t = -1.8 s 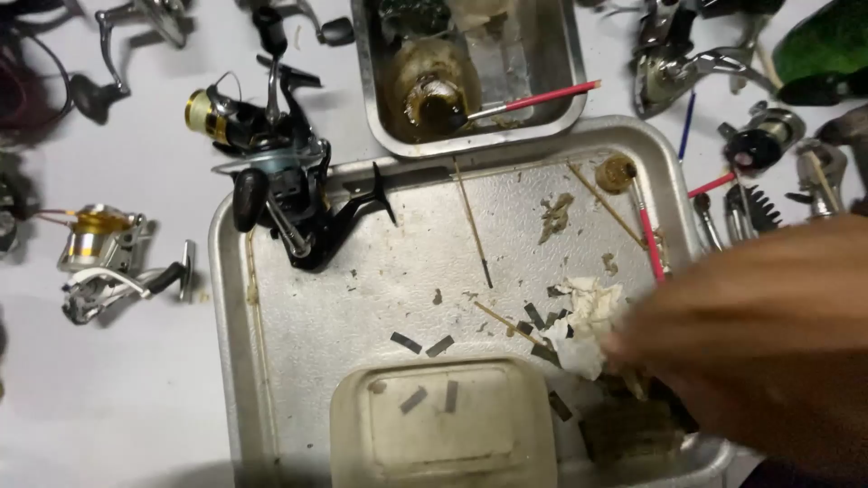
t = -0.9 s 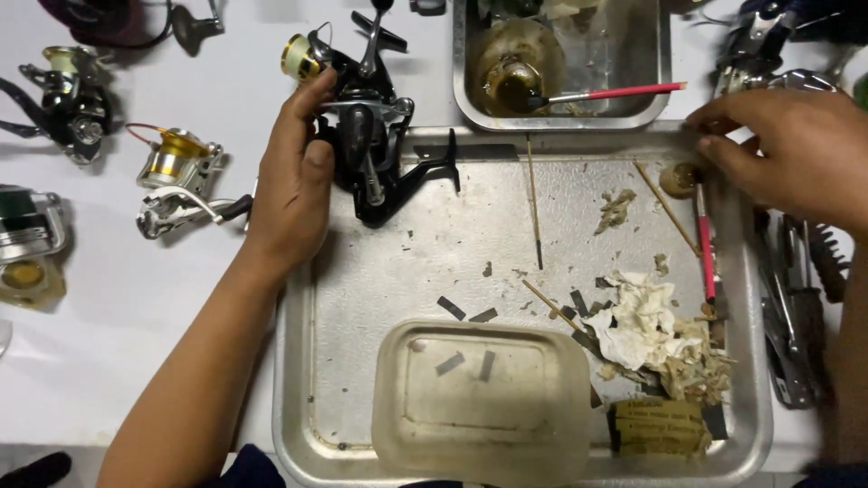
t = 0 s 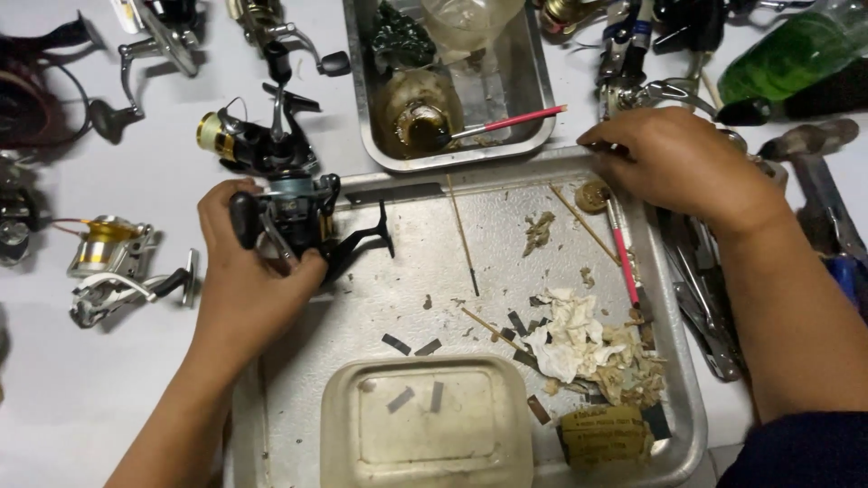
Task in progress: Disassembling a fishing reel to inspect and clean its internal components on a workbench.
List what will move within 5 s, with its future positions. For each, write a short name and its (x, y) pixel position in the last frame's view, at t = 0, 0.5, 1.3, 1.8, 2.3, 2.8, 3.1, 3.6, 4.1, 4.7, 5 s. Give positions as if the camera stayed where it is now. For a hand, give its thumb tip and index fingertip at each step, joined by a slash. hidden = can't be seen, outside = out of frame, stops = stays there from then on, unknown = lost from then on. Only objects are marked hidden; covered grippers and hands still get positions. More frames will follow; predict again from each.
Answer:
black spinning reel with blue line: (304, 224) (368, 241) (487, 188) (479, 186) (448, 172) (464, 204) (462, 194) (431, 125) (455, 152) (455, 150) (459, 161)
silver crank handle with black knob: (260, 230) (255, 204) (443, 111) (478, 88) (473, 93) (447, 99) (436, 89) (355, 58) (353, 114) (355, 119) (357, 126)
small round screw cap: hidden hidden hidden hidden hidden hidden hidden (439, 191) (478, 215) stops
left hand: (310, 255)/(256, 191) (338, 248)/(317, 148) (424, 135)/(439, 99) (493, 251)/(482, 131) (464, 231)/(458, 147) (473, 238)/(468, 173) (468, 239)/(460, 163) (412, 189)/(399, 101) (463, 238)/(418, 135) (446, 222)/(413, 123) (449, 231)/(415, 141)
right hand: (596, 165)/(585, 148) (608, 155)/(616, 151) (502, 228)/(487, 120) (484, 225)/(489, 113) (563, 197)/(555, 98) (551, 184)/(543, 176) (541, 178)/(535, 172) (500, 209)/(496, 188) (473, 228)/(482, 224) (482, 233)/(487, 211) (490, 227)/(489, 225)

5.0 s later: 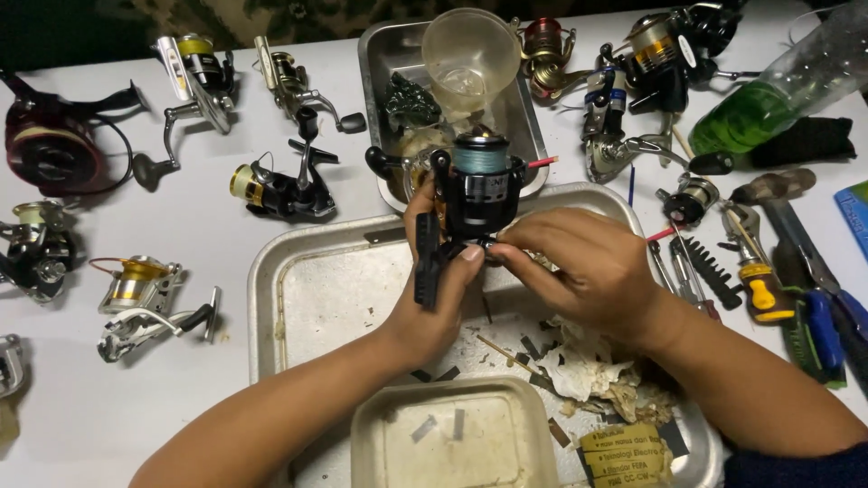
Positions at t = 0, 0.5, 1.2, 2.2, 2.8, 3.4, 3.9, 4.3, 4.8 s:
small round screw cap: (491, 244) (480, 240) (480, 238) (473, 241) (477, 239) (475, 237) (475, 240) stops
left hand: (472, 251)/(439, 178) (464, 242)/(427, 174) (474, 237)/(435, 172) (463, 226)/(430, 164) (466, 230)/(434, 165) (461, 226)/(432, 166) (464, 231)/(433, 168) stops
right hand: (504, 249)/(503, 248) (493, 254)/(493, 244) (489, 251)/(483, 242) (483, 276)/(488, 252) (490, 288)/(485, 277) (484, 290)/(496, 273) (484, 284)/(481, 262) (491, 269)/(498, 250) (486, 281)/(486, 260)

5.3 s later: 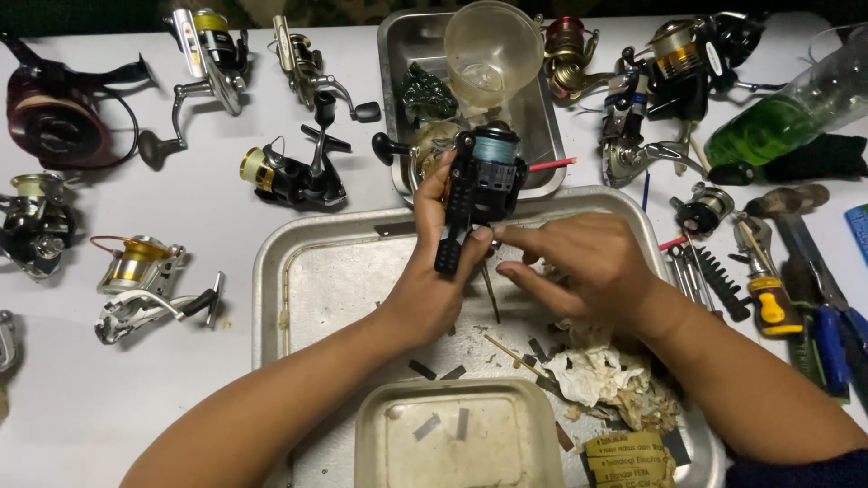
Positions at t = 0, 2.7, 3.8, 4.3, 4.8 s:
silver crank handle with black knob: (397, 150) (420, 154) (417, 157) (410, 156) (407, 151)
right hand: (503, 270)/(501, 246) (686, 454)/(667, 470) (518, 278)/(511, 254) (508, 283)/(509, 270) (520, 260)/(530, 237)

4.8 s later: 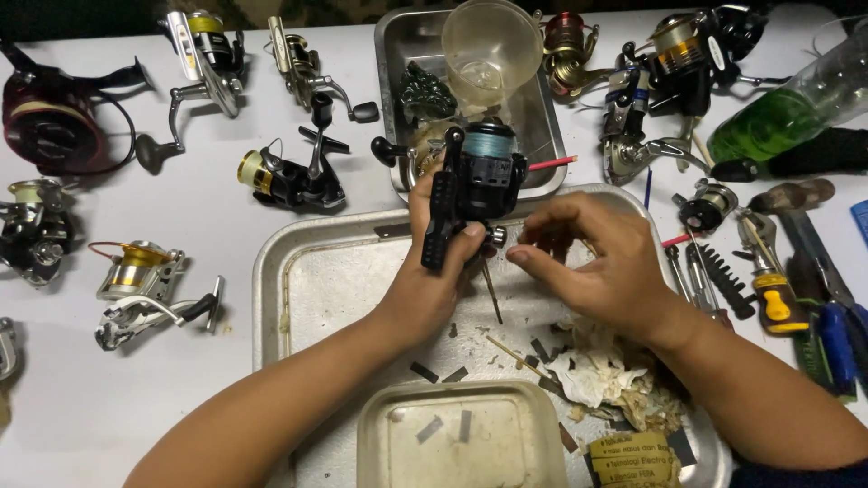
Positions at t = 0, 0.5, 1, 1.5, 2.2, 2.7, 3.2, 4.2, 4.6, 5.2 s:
black spinning reel with blue line: (479, 183) (486, 187) (476, 187) (475, 182) (473, 181) (473, 182) (474, 181) (478, 188) (462, 174) (362, 121)
silver crank handle with black knob: (396, 153) (397, 151) (386, 151) (382, 148) (386, 150) (390, 152) (391, 151) (397, 157) (389, 151) (298, 67)
small round screw cap: (498, 236) (504, 240) (496, 239) (492, 240) (491, 236) (494, 235) (496, 234) (501, 238) (517, 232) (492, 220)
left hand: (478, 225)/(448, 161) (493, 233)/(453, 158) (483, 232)/(443, 158) (482, 230)/(444, 156) (477, 225)/(440, 156) (476, 222)/(441, 155) (479, 220)/(441, 157) (475, 223)/(446, 166) (466, 209)/(435, 159) (333, 156)/(323, 100)
right hand: (513, 262)/(522, 238) (505, 261)/(513, 228) (500, 264)/(507, 235) (503, 287)/(498, 261) (510, 291)/(500, 274) (507, 269)/(504, 237) (500, 262)/(504, 226) (498, 248)/(498, 228) (506, 245)/(507, 222) (502, 231)/(485, 202)

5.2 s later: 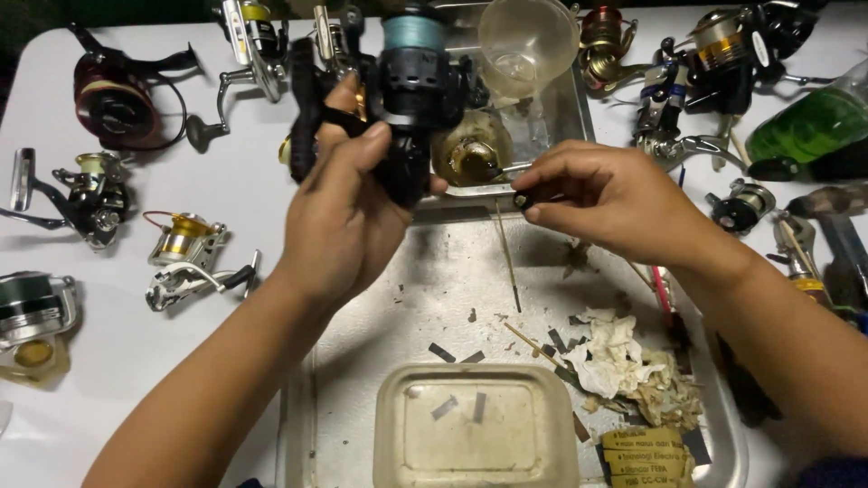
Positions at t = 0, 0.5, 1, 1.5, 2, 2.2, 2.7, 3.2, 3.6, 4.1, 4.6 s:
black spinning reel with blue line: (404, 102) (338, 125) (392, 158) (474, 136) (619, 139) (629, 135) (640, 134) (628, 135) (608, 145) (600, 154) (580, 167)
silver crank handle with black knob: (350, 47) (361, 92) (371, 133) (380, 170) (471, 141) (480, 142) (472, 117) (384, 169) (313, 232) (411, 332) hidden
small round screw cap: (522, 201) (434, 258) (440, 270) hidden hidden hidden hidden (446, 269) stops
left hand: (376, 133)/(369, 81) (293, 156)/(314, 102) (357, 189)/(367, 134) (484, 192)/(443, 116) (624, 221)/(576, 92) (596, 230)/(592, 84) (504, 204)/(589, 81) (382, 199)/(327, 55) (288, 206)/(130, 80) (415, 347)/(310, 200) outside/(545, 412)
right hand: (529, 217)/(515, 188) (443, 269)/(424, 257) (443, 280)/(430, 270) (525, 267)/(586, 88) (661, 238)/(670, 80) (690, 224)/(664, 63) (699, 237)/(687, 60) (687, 235)/(683, 59) (682, 246)/(674, 68) (669, 238)/(662, 76) (649, 237)/(640, 91)

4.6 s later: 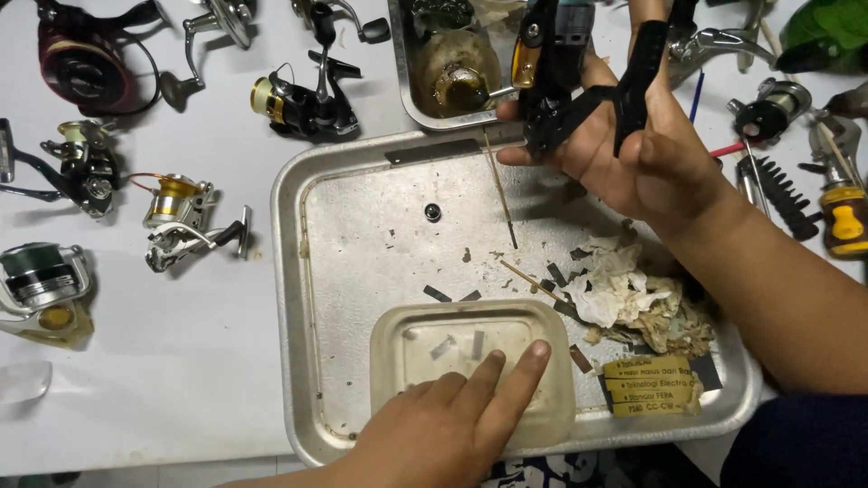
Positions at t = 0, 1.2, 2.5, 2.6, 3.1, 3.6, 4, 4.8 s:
black spinning reel with blue line: (559, 79) (546, 122) (553, 78) (553, 72) (555, 64) (511, 78) (487, 89) (481, 126)
small round screw cap: (433, 213) (433, 213) hidden hidden (505, 353) stops
translucent rectangular plastic container: (472, 377) (479, 378) (506, 349) stops
left hand: (505, 444)/(537, 352) (417, 332)/(426, 325) (502, 382)/(541, 357) (502, 367)/(541, 354) (503, 343)/(526, 303) (527, 126)/(524, 106) (493, 118)/(493, 106) (504, 140)/(478, 116)
right hand: (630, 149)/outside (634, 154)/(549, 75) (631, 132)/outside (647, 113)/outside (660, 102)/outside (610, 132)/outside (554, 172)/outside (636, 42)/outside

